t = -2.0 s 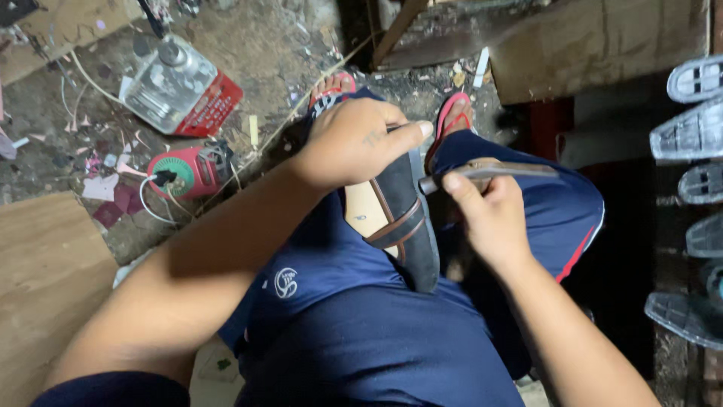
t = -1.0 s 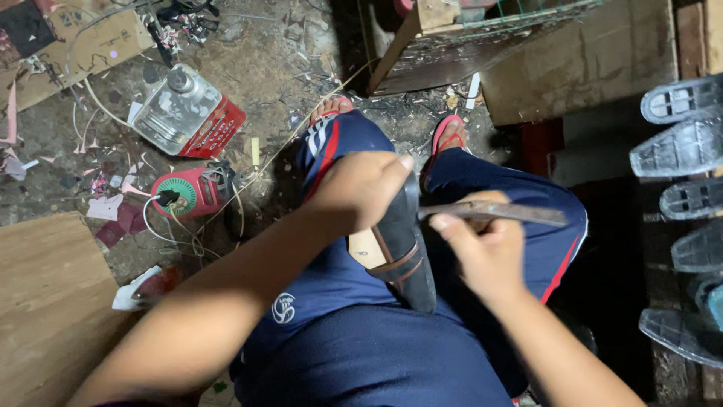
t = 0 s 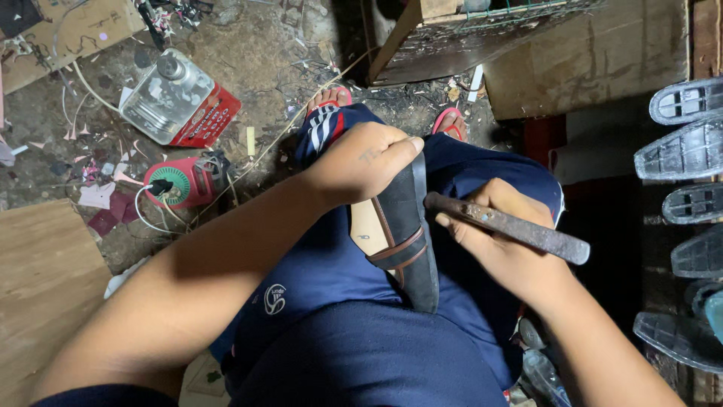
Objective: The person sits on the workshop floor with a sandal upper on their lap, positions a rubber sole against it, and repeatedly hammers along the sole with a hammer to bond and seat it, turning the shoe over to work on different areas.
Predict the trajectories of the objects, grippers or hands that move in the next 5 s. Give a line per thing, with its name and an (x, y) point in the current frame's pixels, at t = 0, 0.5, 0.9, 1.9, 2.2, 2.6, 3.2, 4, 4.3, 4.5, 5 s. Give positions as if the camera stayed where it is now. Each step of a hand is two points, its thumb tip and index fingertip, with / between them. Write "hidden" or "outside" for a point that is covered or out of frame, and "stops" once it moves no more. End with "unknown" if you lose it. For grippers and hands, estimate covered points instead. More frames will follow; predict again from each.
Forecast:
black shoe with brown-trimmed strap: (398, 228) (392, 242) (420, 271) (360, 262) (371, 168) (367, 147) (373, 160) (361, 216) (382, 223) (385, 212) (389, 227)
wooden-handled cobbler's hammer: (491, 222) (516, 253) (567, 342) (472, 324) (468, 284) (453, 269) (462, 209) (440, 286) (452, 258) (452, 231) (450, 151)
left hand: (417, 145)/(404, 169) (409, 212)/(410, 169) (425, 306)/(446, 230) (341, 251)/(357, 235) (373, 210)/(342, 158) (372, 202)/(325, 147) (373, 210)/(327, 153) (318, 100)/(357, 110) (367, 108)/(393, 132) (371, 103)/(394, 125) (375, 108)/(400, 131)
right hand: (445, 222)/(481, 224) (465, 249)/(500, 249) (488, 309)/(541, 319) (412, 328)/(454, 322) (420, 280)/(452, 283) (402, 262)/(439, 269) (414, 213)/(444, 221) (410, 292)/(436, 270) (415, 257)/(432, 252) (399, 235)/(427, 236) (385, 173)/(405, 165)

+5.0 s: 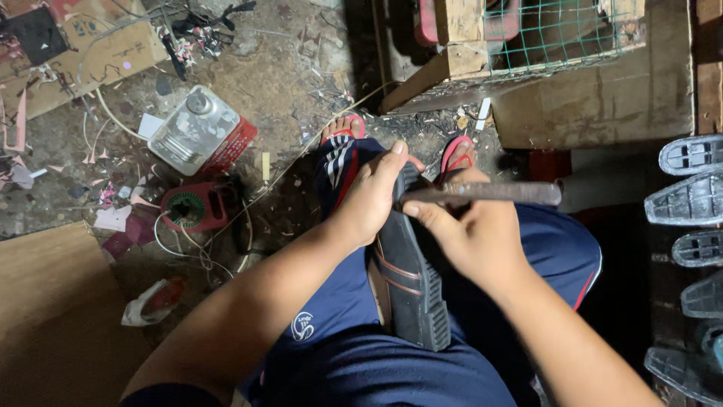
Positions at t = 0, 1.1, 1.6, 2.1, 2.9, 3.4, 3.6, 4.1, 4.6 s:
black shoe with brown-trimmed strap: (409, 260) (421, 230) (428, 224) (431, 226) (432, 226) (453, 222) (450, 224) (451, 216) (442, 196)
wooden-handled cobbler's hammer: (472, 194) (539, 291) (546, 281) (571, 295) (531, 264) (485, 248) (623, 372) (513, 309) (530, 221)
left hand: (397, 148)/(419, 167) (465, 260)/(490, 214) (437, 266)/(482, 211) (442, 265)/(477, 214) (385, 205)/(383, 182) (402, 196)/(394, 181) (401, 198)/(392, 183) (458, 270)/(488, 227) (427, 199)/(413, 138)
right hand: (410, 213)/(429, 205) (516, 307)/(521, 287) (522, 297)/(534, 288) (536, 329)/(552, 314) (503, 301)/(515, 291) (476, 304)/(493, 283) (487, 305)/(497, 291) (493, 322)/(500, 309) (503, 234)/(526, 197)

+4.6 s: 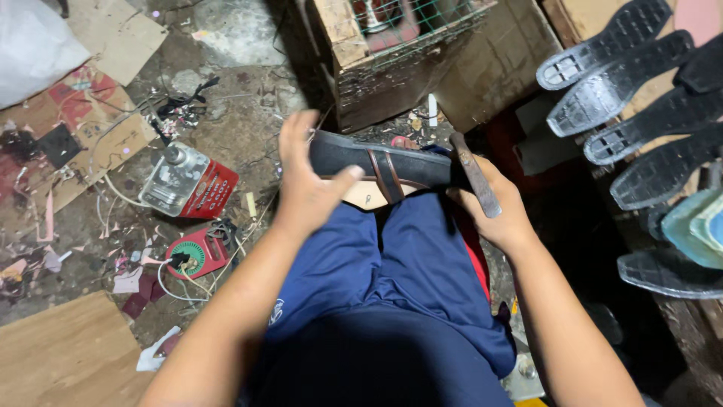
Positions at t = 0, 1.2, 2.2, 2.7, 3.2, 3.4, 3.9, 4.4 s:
black shoe with brown-trimmed strap: (382, 172) (356, 240) (367, 243) (364, 241) (362, 245) (358, 238) (365, 238) (363, 234)
wooden-handled cobbler's hammer: (474, 177) (428, 253) (417, 240) (450, 203) (443, 200) (442, 211) (443, 252) (425, 236)
left hand: (363, 174)/(332, 124) (357, 190)/(359, 168) (364, 179)/(372, 174) (362, 181)/(368, 178) (373, 190)/(372, 180) (373, 187)/(370, 179) (376, 177)/(376, 175) (377, 175)/(377, 173)
right hand: (455, 196)/(465, 157) (397, 254)/(405, 233) (388, 238)/(397, 227) (414, 210)/(426, 206) (410, 224)/(432, 234) (401, 229)/(430, 237) (412, 247)/(437, 241) (412, 237)/(418, 221)

